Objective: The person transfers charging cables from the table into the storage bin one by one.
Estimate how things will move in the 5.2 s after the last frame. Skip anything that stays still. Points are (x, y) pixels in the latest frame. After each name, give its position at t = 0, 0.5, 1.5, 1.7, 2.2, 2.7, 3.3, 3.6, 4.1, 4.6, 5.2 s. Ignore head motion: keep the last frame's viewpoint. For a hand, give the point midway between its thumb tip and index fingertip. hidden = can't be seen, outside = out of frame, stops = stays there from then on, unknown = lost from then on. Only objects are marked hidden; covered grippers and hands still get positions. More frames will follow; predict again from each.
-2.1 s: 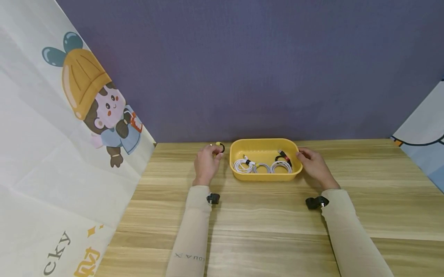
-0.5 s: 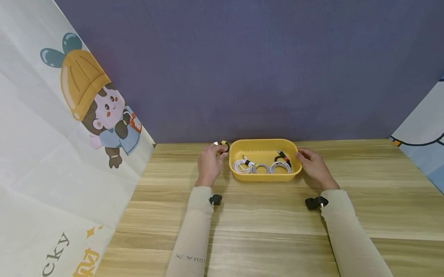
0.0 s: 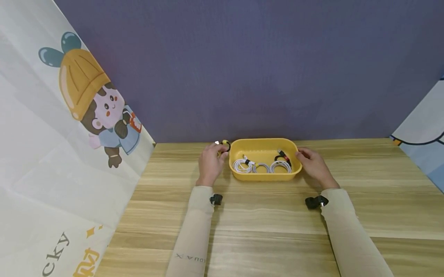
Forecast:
black charging cable with yellow tie: (225, 145) (226, 145) (232, 145) (232, 145) (234, 145) (235, 145) (236, 146) (237, 145) (238, 146) (239, 147) (243, 148)
left hand: (230, 151) (230, 151) (236, 151) (237, 151) (237, 152) (239, 152) (239, 152) (240, 152) (241, 152) (242, 153) (246, 155)

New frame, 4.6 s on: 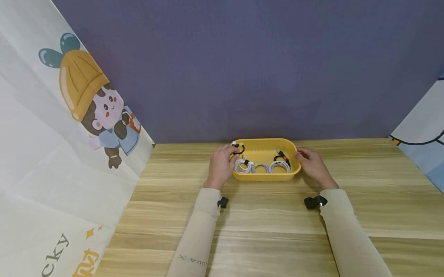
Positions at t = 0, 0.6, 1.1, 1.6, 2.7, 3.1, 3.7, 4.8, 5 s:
black charging cable with yellow tie: (239, 148) (242, 149) (247, 149) (250, 149) (258, 146) (260, 147) (263, 150) stops
left hand: (241, 153) (245, 155) (250, 156) (253, 156) (261, 153) (262, 153) (264, 155) stops

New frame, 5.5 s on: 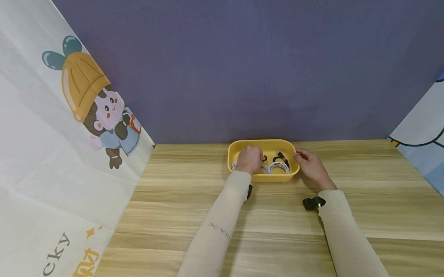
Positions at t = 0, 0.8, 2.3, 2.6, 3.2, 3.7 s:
left hand: (264, 160) (258, 160) (251, 149) (237, 149) (232, 152) (231, 152)

